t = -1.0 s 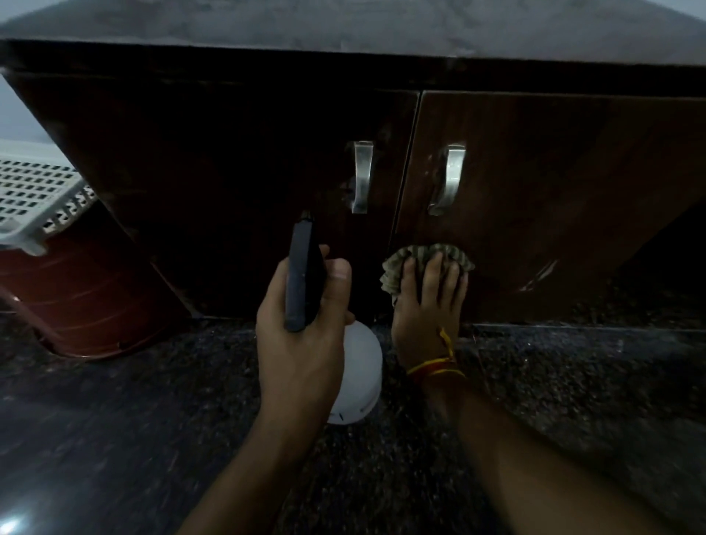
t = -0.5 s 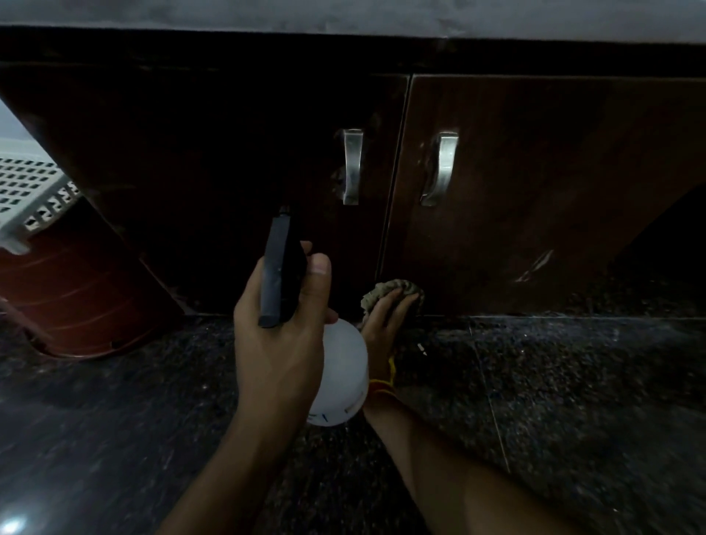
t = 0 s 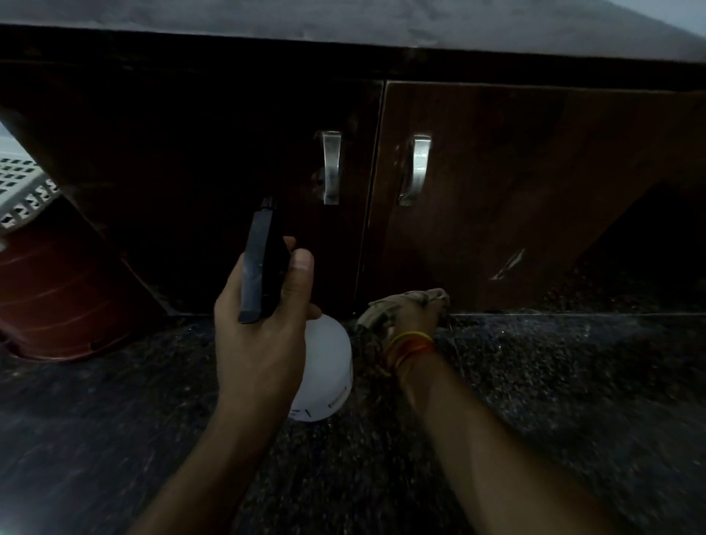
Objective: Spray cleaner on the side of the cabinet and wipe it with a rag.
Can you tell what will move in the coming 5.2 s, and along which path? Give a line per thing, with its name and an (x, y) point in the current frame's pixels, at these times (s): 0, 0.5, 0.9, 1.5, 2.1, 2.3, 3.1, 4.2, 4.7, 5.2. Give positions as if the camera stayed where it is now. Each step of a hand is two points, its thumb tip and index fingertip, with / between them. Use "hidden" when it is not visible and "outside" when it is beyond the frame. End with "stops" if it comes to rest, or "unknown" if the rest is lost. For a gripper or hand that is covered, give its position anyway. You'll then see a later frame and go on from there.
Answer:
white spray bottle with black nozzle: (320, 347) (347, 352) (350, 358) (313, 355) (289, 364) (265, 370) (102, 446) hidden hidden (151, 402)
striped olive rag: (399, 307) (511, 242) (499, 246) (443, 121) (360, 170) (355, 177) (175, 224) hidden hidden (341, 240)
left hand: (300, 253)/(297, 236) (332, 258)/(325, 240) (338, 265)/(328, 239) (295, 263)/(299, 241) (275, 271)/(276, 241) (258, 272)/(253, 241) (128, 346)/(121, 312) unknown
right hand: (421, 292)/(418, 287) (481, 257)/(533, 242) (500, 246)/(542, 240) (445, 172)/(465, 104) (350, 198)/(356, 156) (350, 199)/(360, 157) (217, 273)/(157, 239) unknown

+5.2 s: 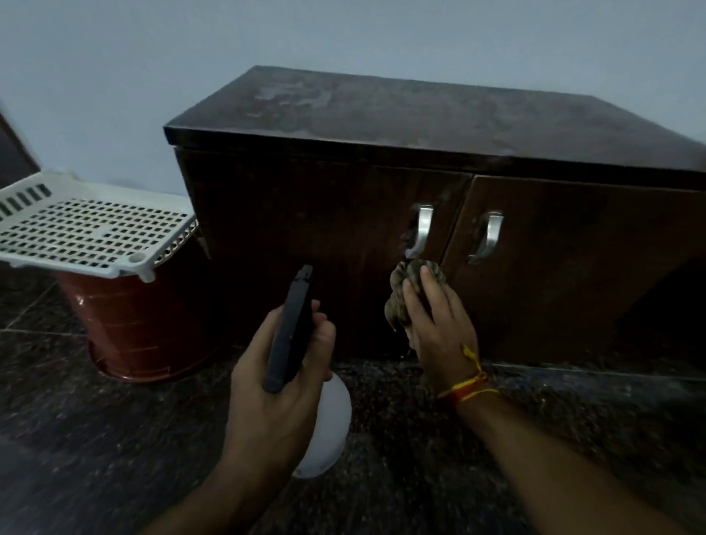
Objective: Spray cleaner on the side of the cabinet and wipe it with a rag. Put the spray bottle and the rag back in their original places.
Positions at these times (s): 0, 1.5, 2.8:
white spray bottle with black nozzle: (329, 406) outside outside
striped olive rag: (409, 290) (100, 163) (100, 205)
left hand: (328, 339)/(322, 301) outside outside
right hand: (413, 323)/(409, 283) (115, 127)/(127, 118) (98, 200)/(130, 194)

